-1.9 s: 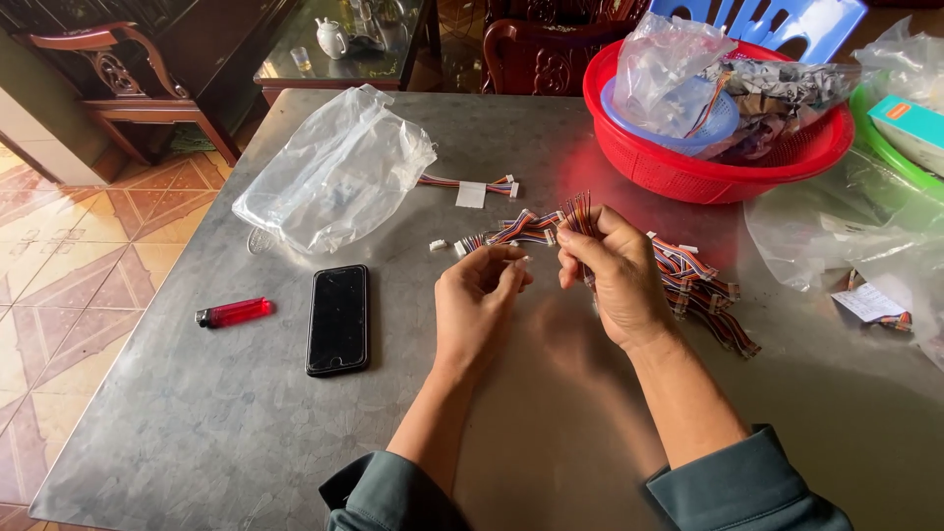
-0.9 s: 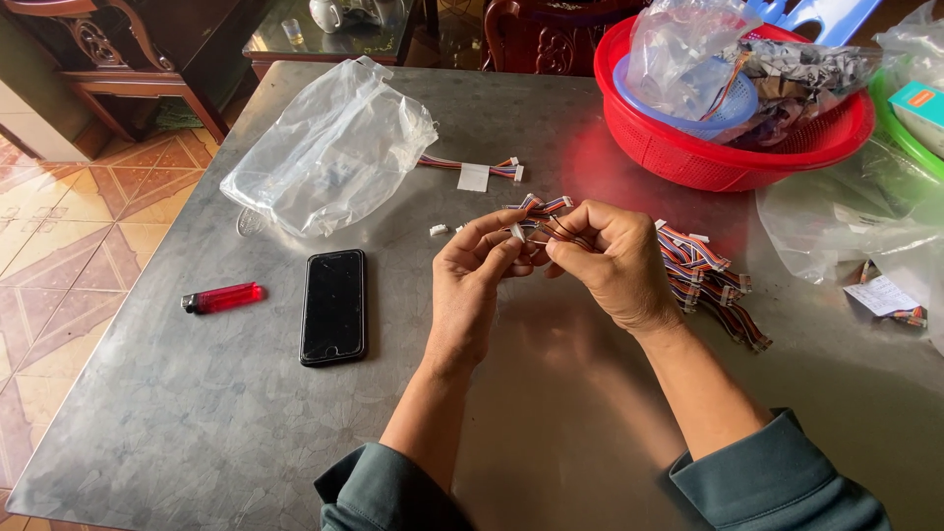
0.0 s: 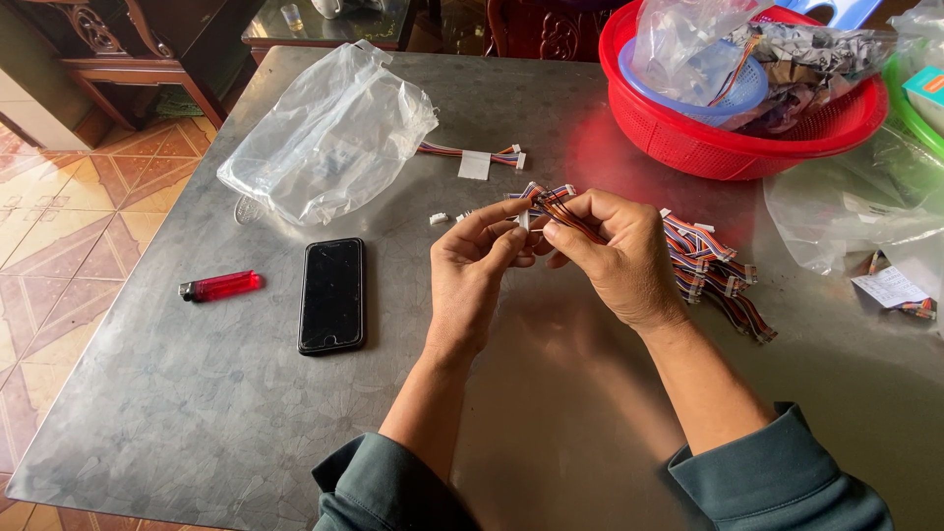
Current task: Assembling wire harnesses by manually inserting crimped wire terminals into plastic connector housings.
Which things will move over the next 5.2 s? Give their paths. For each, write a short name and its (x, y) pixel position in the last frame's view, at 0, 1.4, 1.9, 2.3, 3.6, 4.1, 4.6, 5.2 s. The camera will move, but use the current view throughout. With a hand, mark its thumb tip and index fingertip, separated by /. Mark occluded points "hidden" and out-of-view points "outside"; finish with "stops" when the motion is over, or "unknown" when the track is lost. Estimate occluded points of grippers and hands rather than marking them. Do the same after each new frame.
white plastic connector housing: (524, 221) (515, 227) (521, 222) (527, 221) (545, 226) stops
left hand: (526, 230)/(528, 198) (526, 238)/(524, 214) (532, 228)/(528, 203) (524, 219)/(527, 216) (548, 240)/(545, 203) stops
right hand: (540, 226)/(542, 223) (541, 228)/(542, 226) (544, 221)/(546, 222) (544, 224)/(544, 224) (569, 238)/(578, 235) (569, 235)/(580, 235) (568, 232)/(572, 234) (560, 237)/(567, 234)

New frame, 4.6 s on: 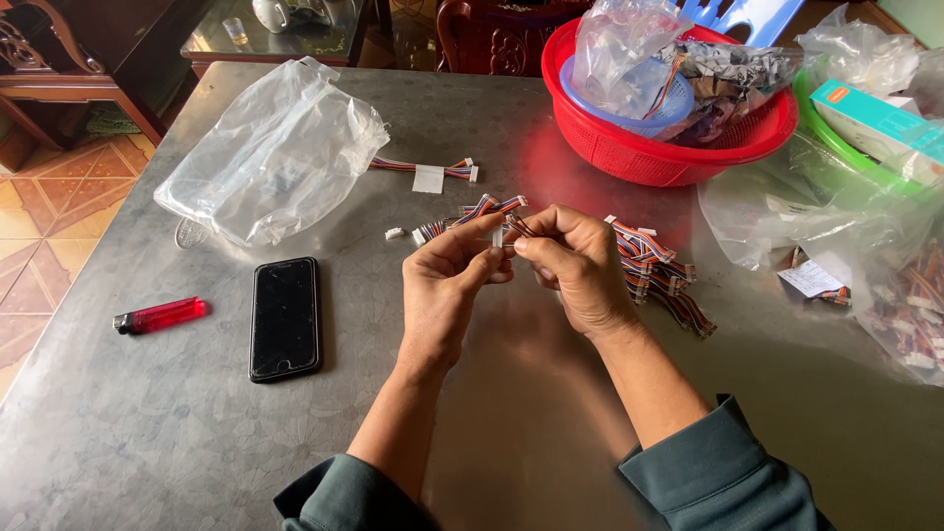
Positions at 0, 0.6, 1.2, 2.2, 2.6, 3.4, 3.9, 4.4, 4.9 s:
left hand: (500, 252)/(497, 212) (499, 254)/(496, 218) (504, 243)/(500, 231) (508, 243)/(506, 235) (501, 256)/(503, 221) (502, 253)/(502, 219) (500, 251)/(500, 218) (499, 252)/(500, 219) (498, 239)/(501, 232)

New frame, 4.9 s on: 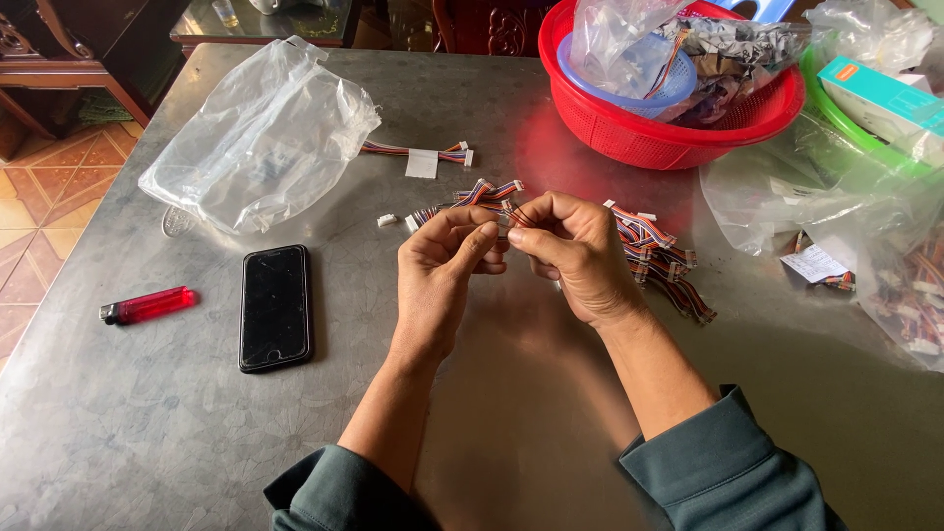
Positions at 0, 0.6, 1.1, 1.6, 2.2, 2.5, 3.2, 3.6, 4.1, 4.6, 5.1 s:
multicolored wire bundle: (528, 221) (534, 226) (533, 223) (548, 217) (540, 219) stops
left hand: (492, 224)/(495, 216) (503, 227)/(503, 225) (500, 227)/(501, 225) (507, 240)/(509, 209) (503, 236)/(503, 206) (503, 236)/(503, 206) (499, 234)/(500, 203) (496, 238)/(499, 208) (497, 227)/(502, 221) (504, 239)/(506, 207) (504, 237)/(507, 204)
right hand: (508, 235)/(515, 230) (512, 241)/(521, 232) (511, 239)/(522, 234) (530, 232)/(546, 230) (518, 236)/(537, 234) (522, 232)/(539, 232) (515, 231)/(520, 227) (512, 239)/(517, 225) (515, 234)/(521, 228) (529, 234)/(539, 233) (525, 236)/(540, 234)

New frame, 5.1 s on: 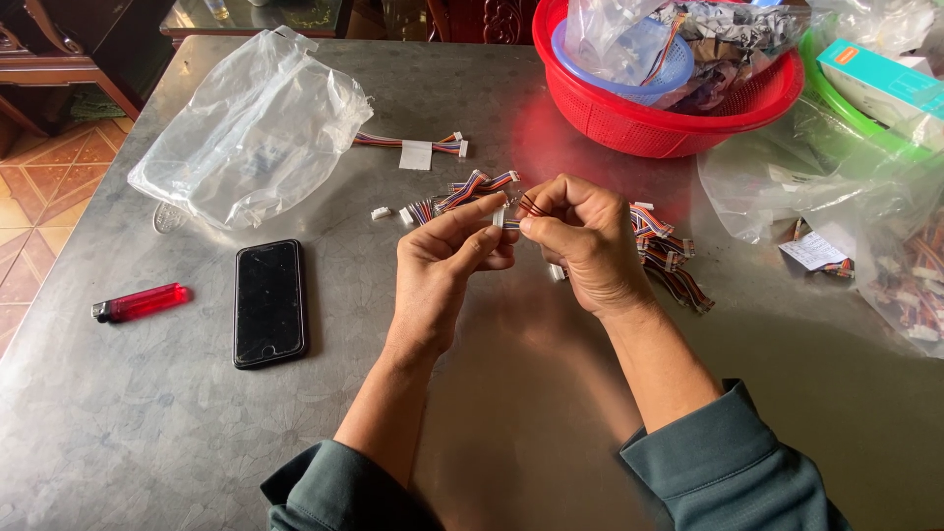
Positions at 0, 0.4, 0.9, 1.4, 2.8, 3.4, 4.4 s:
right hand: (520, 227)/(535, 225) (518, 227)/(534, 225) (517, 222)/(522, 219) (512, 225)/(515, 216) (523, 226)/(538, 224) (520, 229)/(534, 225) (520, 224)/(523, 219)

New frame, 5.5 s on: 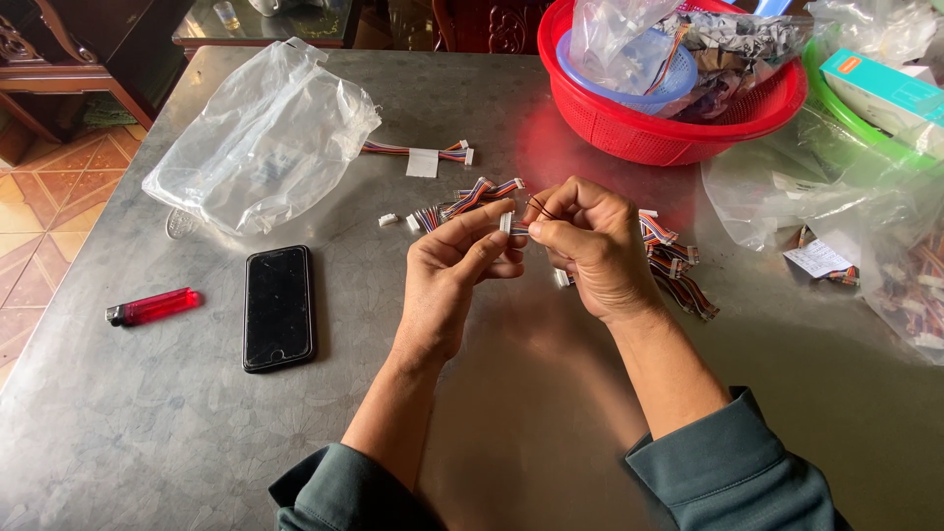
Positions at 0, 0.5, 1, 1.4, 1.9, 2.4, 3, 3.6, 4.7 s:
left hand: (506, 233)/(509, 202) (506, 233)/(509, 201) (503, 234)/(507, 204) (500, 236)/(506, 210) (500, 225)/(508, 223) (505, 239)/(508, 208) (504, 238)/(508, 206) (501, 235)/(505, 205) (497, 225)/(504, 217)
right hand: (530, 231)/(544, 228) (526, 229)/(541, 227) (522, 230)/(531, 230) (524, 223)/(532, 218) (520, 232)/(529, 228) (528, 230)/(542, 227) (524, 227)/(540, 224) (523, 227)/(531, 223) (515, 232)/(524, 227)

